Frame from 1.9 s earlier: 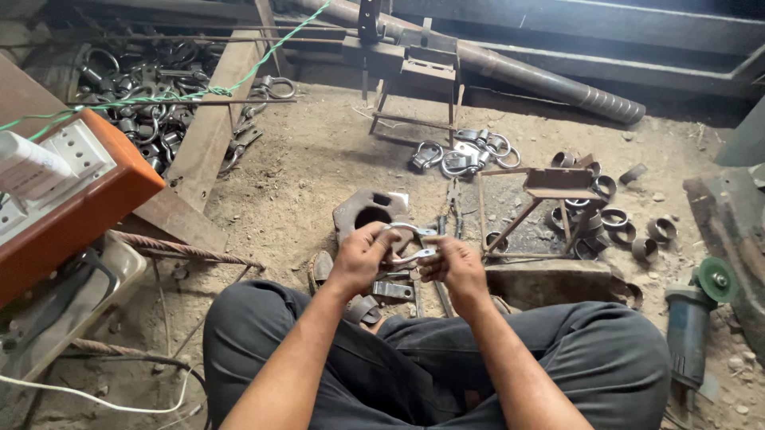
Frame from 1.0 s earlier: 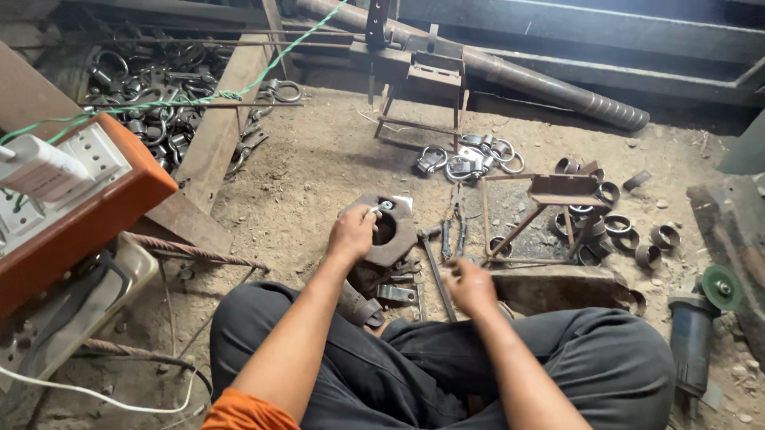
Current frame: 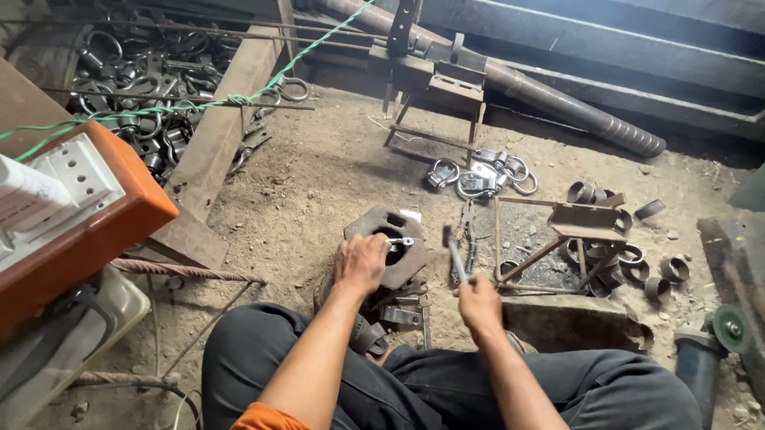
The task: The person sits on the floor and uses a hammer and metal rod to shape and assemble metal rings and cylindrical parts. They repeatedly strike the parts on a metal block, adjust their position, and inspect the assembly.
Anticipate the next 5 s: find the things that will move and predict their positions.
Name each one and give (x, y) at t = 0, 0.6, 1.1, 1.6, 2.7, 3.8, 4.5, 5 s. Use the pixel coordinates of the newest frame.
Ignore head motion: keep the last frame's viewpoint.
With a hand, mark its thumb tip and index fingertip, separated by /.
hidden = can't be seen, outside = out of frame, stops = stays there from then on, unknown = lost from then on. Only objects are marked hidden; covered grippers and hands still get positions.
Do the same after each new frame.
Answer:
U-shaped steel shackle: (396, 244) (395, 241) (393, 239) (390, 238) (397, 240) (438, 250) (401, 245) (400, 244)
metal-handled hammer: (458, 263) (486, 247) (505, 248) (466, 266) (503, 249) (507, 262) (505, 260) (530, 244)
left hand: (388, 242)/(382, 247) (386, 242)/(382, 242) (383, 243)/(380, 241) (375, 220)/(383, 232) (384, 244)/(380, 242) (437, 250)/(432, 230) (394, 235)/(387, 239) (392, 241)/(387, 244)
right hand: (462, 277)/(465, 279) (490, 262)/(469, 281) (500, 253)/(490, 272) (459, 268)/(445, 279) (491, 248)/(476, 270) (467, 259)/(467, 254) (486, 256)/(474, 265) (518, 255)/(491, 272)

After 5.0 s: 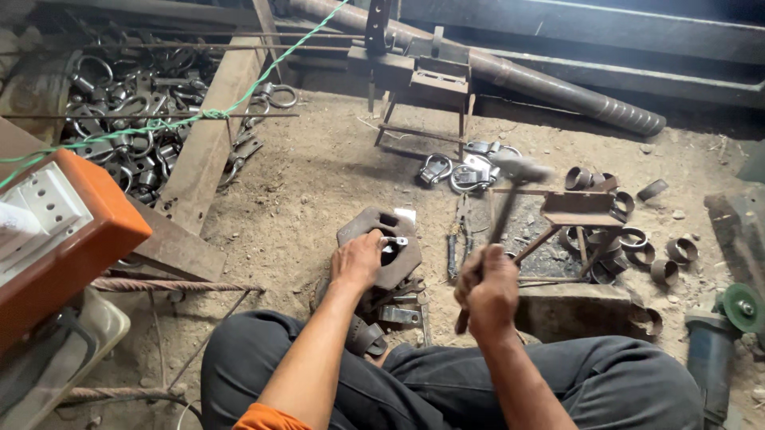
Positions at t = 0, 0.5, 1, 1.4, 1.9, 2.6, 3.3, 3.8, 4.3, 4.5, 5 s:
U-shaped steel shackle: (391, 244) (387, 238) (391, 242) (384, 235) (388, 222) (392, 224) (395, 233) (414, 281) (409, 281) stops
metal-handled hammer: (496, 236) (460, 249) (534, 236) (499, 250) (459, 259) (453, 284) (468, 304) (480, 320) stops
left hand: (382, 240)/(378, 244) (380, 238)/(376, 241) (382, 242)/(377, 245) (379, 231)/(374, 237) (367, 205)/(382, 215) (367, 207)/(384, 218) (394, 230)/(412, 229) (402, 269)/(394, 265) (399, 281)/(400, 298) (400, 282)/(404, 299) (394, 280)/(407, 302)
right hand: (501, 247)/(476, 266) (461, 256)/(452, 276) (535, 243)/(506, 255) (500, 247)/(487, 266) (447, 267)/(454, 282) (454, 299)/(466, 288) (420, 278)/(422, 262) (419, 280)/(425, 263) (425, 286)/(428, 274) (426, 290)/(429, 278) (419, 292)/(424, 281)

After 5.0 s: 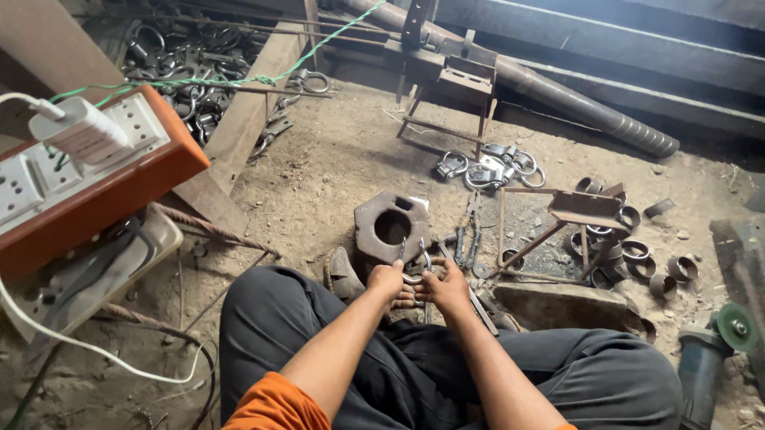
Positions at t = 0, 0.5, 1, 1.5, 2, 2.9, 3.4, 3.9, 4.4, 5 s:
U-shaped steel shackle: (414, 265) (403, 265) (406, 264) (401, 262) (405, 229) (373, 221) (391, 215) (391, 224) (422, 303) (425, 302)
metal-handled hammer: (476, 303) (449, 275) (452, 267) (447, 281) (457, 287) (450, 275) (460, 293) (460, 293) (456, 285) (452, 275)
steel cylinder with flat tab: (405, 296) (405, 296) (405, 296) (405, 296) (405, 296) (405, 296) (399, 294) (398, 289) (463, 249) (435, 230)
left hand: (400, 259)/(410, 281) (386, 257)/(390, 282) (389, 255)/(385, 270) (387, 254)/(384, 267) (388, 231)/(392, 253) (368, 199)/(390, 208) (378, 192)/(395, 210) (382, 193)/(389, 210) (449, 279)/(438, 271) (434, 257)/(445, 259)
right hand: (423, 271)/(428, 262) (448, 284)/(458, 274) (461, 291)/(448, 292) (449, 296)/(440, 294) (453, 301)/(464, 289) (430, 301)/(435, 290) (394, 305)/(392, 279) (399, 295)/(398, 278) (459, 255)/(457, 252) (452, 283)/(463, 273)

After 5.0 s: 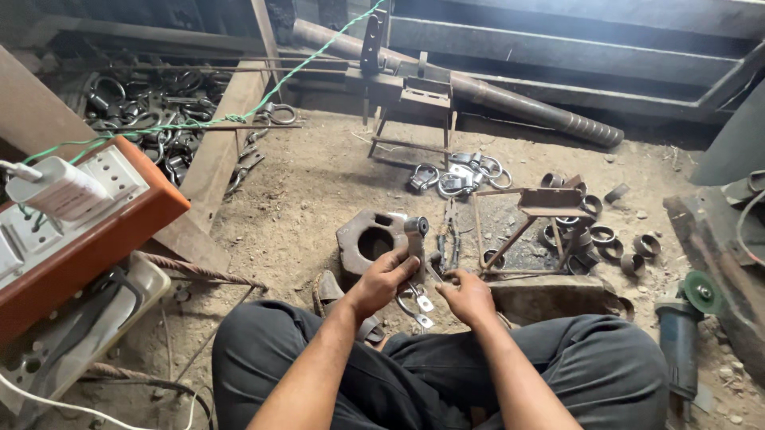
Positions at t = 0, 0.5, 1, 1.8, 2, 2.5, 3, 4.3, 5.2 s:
U-shaped steel shackle: (414, 305) (402, 304) (392, 313) (378, 324) (375, 326) hidden hidden hidden hidden
metal-handled hammer: (438, 277) (438, 279) (443, 278) (426, 255) (412, 263) (437, 263) (428, 259) (418, 254) (442, 274)
steel cylinder with flat tab: (415, 235) (413, 232) (402, 258) (390, 257) (389, 257) (385, 254) (394, 257) (389, 255) (397, 251)
left hand: (416, 260)/(427, 260) (401, 250)/(409, 266) (403, 264)/(391, 268) (378, 276)/(371, 274) (377, 276)/(371, 275) (379, 272)/(373, 275) (392, 267)/(383, 284) (389, 275)/(379, 286) (398, 271)/(391, 284)
right hand: (439, 284)/(448, 274) (438, 288)/(451, 281) (439, 286)/(451, 289) (431, 266)/(427, 273) (424, 276)/(424, 281) (439, 276)/(441, 280) (436, 273)/(435, 274) (426, 272)/(427, 267) (446, 287)/(451, 275)

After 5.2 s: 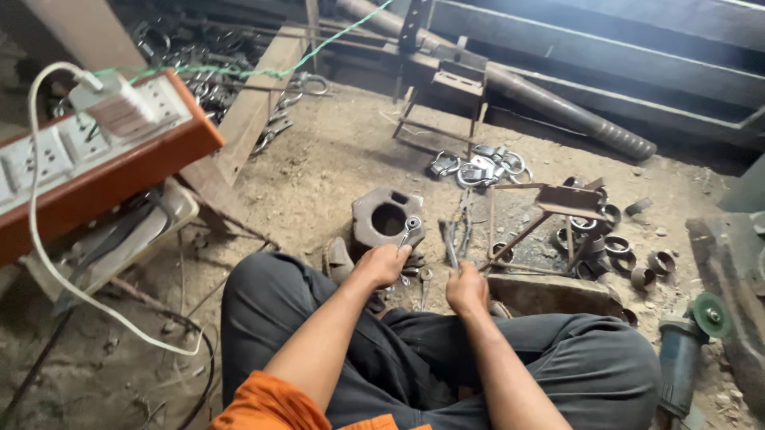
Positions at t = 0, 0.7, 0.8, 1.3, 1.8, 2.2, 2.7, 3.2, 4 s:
U-shaped steel shackle: hidden (423, 264) (418, 257) (406, 273) (404, 274) (404, 274) (402, 274) (409, 260) (389, 212)
metal-handled hammer: (452, 254) (453, 293) (453, 293) (453, 293) (453, 293) (453, 293) (453, 293) (453, 293) (453, 248)
steel cylinder with flat tab: (410, 227) (487, 223) (472, 233) (434, 270) (433, 271) (432, 271) (431, 272) (434, 269) (406, 282)
left hand: (409, 245)/(399, 258) (435, 260)/(437, 257) (425, 246)/(431, 248) (424, 257)/(428, 263) (424, 253)/(424, 262) (423, 252)/(425, 260) (422, 253)/(421, 262) (416, 246)/(413, 252) (383, 217)/(381, 212)
right hand: (453, 269)/(460, 258) (490, 223)/(475, 219) (469, 234)/(461, 227) (443, 278)/(439, 261) (441, 275)/(438, 266) (441, 274)/(438, 267) (437, 276)/(435, 267) (440, 273)/(440, 265) (450, 259)/(447, 263)

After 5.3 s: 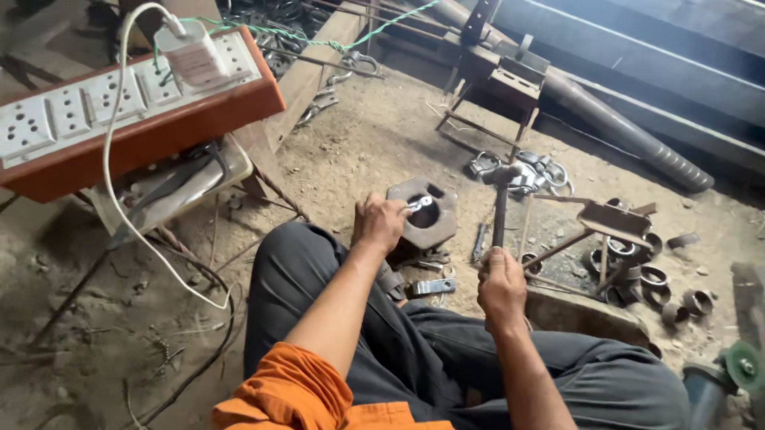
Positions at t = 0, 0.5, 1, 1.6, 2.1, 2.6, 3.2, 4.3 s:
U-shaped steel shackle: (415, 205) (411, 214) (415, 215) (412, 208) (422, 208) (431, 214) (436, 229) (442, 226)
metal-handled hammer: (500, 227) (446, 237) (459, 235) (473, 257) (480, 288) (480, 288) hidden hidden
steel cylinder with flat tab: (433, 287) (433, 287) (433, 287) (433, 287) (416, 279) (450, 232) (475, 230) (479, 229)
left hand: (407, 211)/(403, 210) (405, 211)/(404, 212) (403, 214)/(399, 217) (402, 200)/(410, 203) (417, 195)/(426, 196) (431, 196)/(432, 200) (445, 220)/(445, 219) (445, 224)/(448, 206)
right hand: (497, 251)/(482, 263) (452, 260)/(444, 276) (469, 251)/(461, 276) (477, 279)/(485, 277) (424, 298)/(416, 277) (446, 257)/(453, 243) (458, 256)/(474, 218) (461, 251)/(471, 228)

